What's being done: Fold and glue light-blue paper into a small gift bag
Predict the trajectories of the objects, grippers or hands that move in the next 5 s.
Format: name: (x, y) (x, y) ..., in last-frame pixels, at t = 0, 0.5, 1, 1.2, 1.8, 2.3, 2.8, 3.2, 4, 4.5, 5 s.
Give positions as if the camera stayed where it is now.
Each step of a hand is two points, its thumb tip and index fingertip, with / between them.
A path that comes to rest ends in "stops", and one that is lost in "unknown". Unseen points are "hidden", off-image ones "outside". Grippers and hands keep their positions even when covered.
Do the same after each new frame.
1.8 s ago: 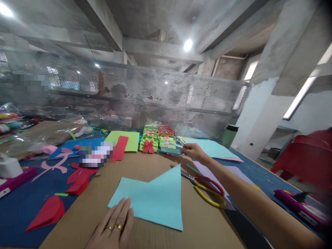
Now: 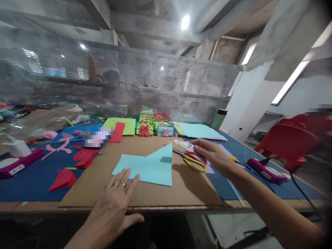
light-blue paper sheet: (153, 167) (153, 167) (153, 167) (153, 167) (153, 167) (161, 166) (161, 165) (161, 163) (163, 165) stops
metal knife: (191, 147) (176, 164) (178, 169) (177, 174) (177, 180) (178, 183) (179, 187) (176, 184) (172, 188) stops
left hand: (141, 214)/(139, 176) (140, 211)/(139, 176) (140, 211)/(140, 176) (139, 211)/(139, 177) (147, 207)/(140, 175) (161, 177)/(153, 170) (165, 175)/(153, 165) stops
right hand: (191, 146)/(188, 148) (184, 167)/(177, 165) (183, 169)/(175, 168) (181, 175)/(173, 174) (181, 180)/(174, 179) (183, 185)/(174, 183) (186, 191)/(175, 188) (179, 186)/(174, 186) (178, 189)/(175, 193) stops

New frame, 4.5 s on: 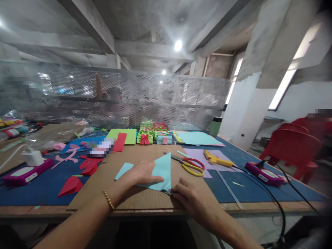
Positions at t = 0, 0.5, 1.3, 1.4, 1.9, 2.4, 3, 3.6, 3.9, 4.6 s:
light-blue paper sheet: (161, 170) (161, 171) (162, 170) (162, 170) (162, 170) (162, 170) (160, 170) (161, 169) (160, 168) (154, 170)
metal knife: (170, 192) (170, 193) (170, 193) (170, 193) (170, 193) (170, 193) (164, 192) (159, 193) (155, 189) (152, 191)
left hand: (164, 180)/(154, 172) (164, 180)/(154, 172) (164, 179)/(153, 171) (164, 179)/(154, 170) (164, 179)/(154, 171) (164, 179)/(153, 170) (164, 180)/(153, 172) (164, 180)/(154, 170) (164, 178)/(154, 170) (135, 173)/(140, 165)
right hand: (175, 193)/(175, 198) (175, 193)/(174, 197) (176, 193)/(175, 198) (176, 193)/(175, 198) (176, 193)/(175, 199) (176, 194)/(175, 201) (170, 193)/(167, 197) (166, 193)/(161, 194) (160, 191)/(157, 190) (159, 192)/(159, 197)

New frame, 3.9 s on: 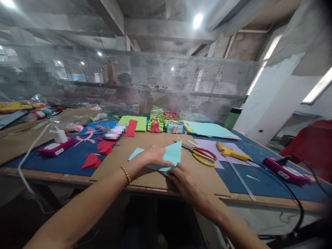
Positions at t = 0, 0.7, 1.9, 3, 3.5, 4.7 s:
light-blue paper sheet: (171, 155) (165, 156) (166, 160) (167, 160) (168, 160) (169, 162)
metal knife: (166, 174) (163, 174) (167, 177) (168, 176) (170, 180) (157, 179)
left hand: (175, 165)/(164, 157) (147, 158)/(152, 150) (145, 166)/(156, 167) stops
right hand: (171, 175)/(168, 174) (170, 176)/(170, 181) (174, 179)/(173, 185) (176, 179)/(173, 181) (174, 184)/(174, 187) (163, 182)/(162, 186)

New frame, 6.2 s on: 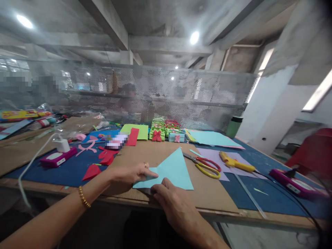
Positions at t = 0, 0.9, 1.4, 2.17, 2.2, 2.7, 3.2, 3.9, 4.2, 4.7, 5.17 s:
light-blue paper sheet: (172, 172) (173, 173) (173, 172) (167, 171) (167, 170) (169, 151) (174, 146) (167, 166) (160, 169) stops
light-blue paper strip: hidden hidden hidden (149, 147) (148, 146) (93, 134) (91, 148) (89, 153) stops
metal knife: (150, 192) (216, 181) hidden hidden hidden hidden hidden hidden (219, 186) stops
red and yellow scissors: (205, 165) (205, 165) (205, 165) (205, 165) (205, 165) (205, 165) (205, 165) (205, 165) (205, 165) (201, 164) (194, 151)
left hand: (151, 178)/(160, 179) (150, 178)/(156, 177) (157, 190)/(156, 174) (136, 161)/(130, 171) (135, 159)/(129, 170) (86, 135)/(86, 137) (91, 147)/(88, 141) (169, 207)/(166, 175) (154, 214)/(160, 178) (152, 213)/(161, 179) (155, 216)/(161, 179)
right hand: (158, 194)/(154, 195) (213, 185)/(207, 181) (203, 180)/(189, 164) (180, 154)/(173, 151) (180, 153)/(173, 151) (187, 142)/(186, 145) (190, 140)/(193, 146) (180, 155)/(177, 150) (212, 156)/(209, 158) (204, 166)/(206, 169) (198, 154)/(199, 150)

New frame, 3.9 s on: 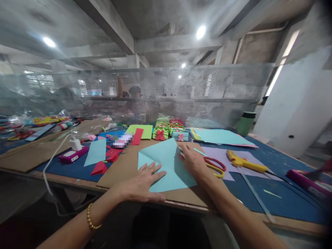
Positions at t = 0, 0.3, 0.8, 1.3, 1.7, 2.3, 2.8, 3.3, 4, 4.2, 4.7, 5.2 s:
light-blue paper sheet: (167, 165) (159, 167) (159, 168) (160, 169) (161, 169) (167, 165) (167, 166) (167, 163) (166, 159) stops
metal knife: hidden (214, 184) (214, 184) (214, 184) (208, 173) (201, 160) (196, 156) (192, 152) hidden hidden hidden hidden
red and yellow scissors: (214, 165) (214, 165) (203, 163) (197, 151) (201, 151) stops
left hand: (166, 204)/(166, 173) (152, 209)/(160, 176) (150, 209)/(160, 177) (153, 212)/(160, 177) (156, 210)/(162, 178) (168, 196)/(169, 175) (165, 198)/(167, 175) (157, 179)/(162, 175) (147, 150)/(146, 156) (151, 155)/(149, 153) (146, 151)/(149, 153) (146, 152)/(149, 153)
right hand: (180, 154)/(178, 149) (212, 155)/(209, 157) (206, 166)/(209, 169) (201, 154)/(202, 150) unknown

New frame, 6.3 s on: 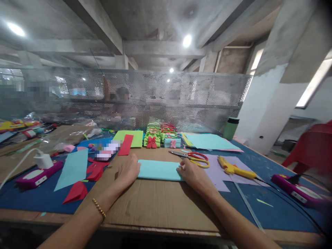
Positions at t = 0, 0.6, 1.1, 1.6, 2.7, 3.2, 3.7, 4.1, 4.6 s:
left hand: (138, 163)/(136, 162) (138, 162)/(137, 164) (140, 160)/(137, 163) (140, 161)/(136, 163) (139, 168)/(136, 162) (140, 167)/(140, 165) (140, 168)/(141, 169) (140, 167)/(141, 170) (147, 169)/(140, 171)

